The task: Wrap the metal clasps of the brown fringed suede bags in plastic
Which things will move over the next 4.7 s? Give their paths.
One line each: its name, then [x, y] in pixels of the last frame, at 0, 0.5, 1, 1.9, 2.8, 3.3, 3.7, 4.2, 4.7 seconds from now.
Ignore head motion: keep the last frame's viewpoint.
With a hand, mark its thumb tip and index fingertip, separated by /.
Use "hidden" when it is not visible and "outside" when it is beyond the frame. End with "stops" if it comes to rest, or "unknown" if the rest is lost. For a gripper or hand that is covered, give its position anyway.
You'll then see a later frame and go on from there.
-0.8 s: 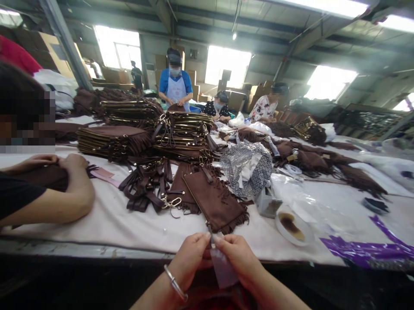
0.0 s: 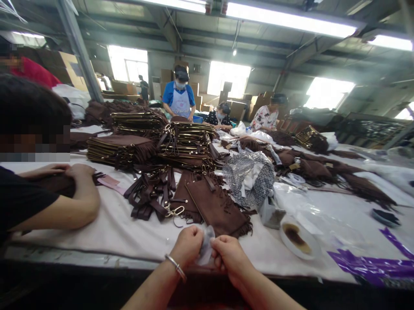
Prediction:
brown fringed suede bag: [218, 209] [218, 207] [217, 209] [216, 212] hidden hidden hidden [217, 219] [216, 215]
small translucent plastic wrap: [206, 245] [209, 232] [206, 237] hidden hidden hidden hidden [209, 249] [205, 253]
strip of clear tape: hidden hidden hidden hidden hidden hidden [279, 211] [234, 253] [206, 251]
left hand: [204, 233]/[202, 242] [213, 230]/[208, 241] [209, 237]/[203, 248] [208, 241]/[204, 251] unknown
right hand: [210, 240]/[214, 249] [219, 238]/[215, 236] [211, 241]/[210, 245] [209, 242]/[210, 244] [296, 202]/[292, 204] unknown

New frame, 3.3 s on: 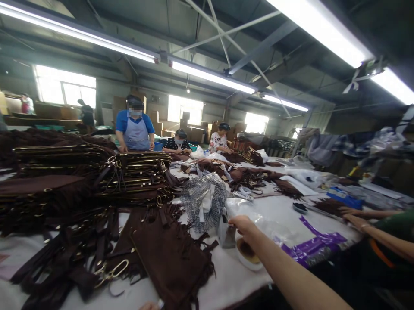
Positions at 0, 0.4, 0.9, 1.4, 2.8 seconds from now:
strip of clear tape: hidden [230, 231] [184, 304] outside hidden

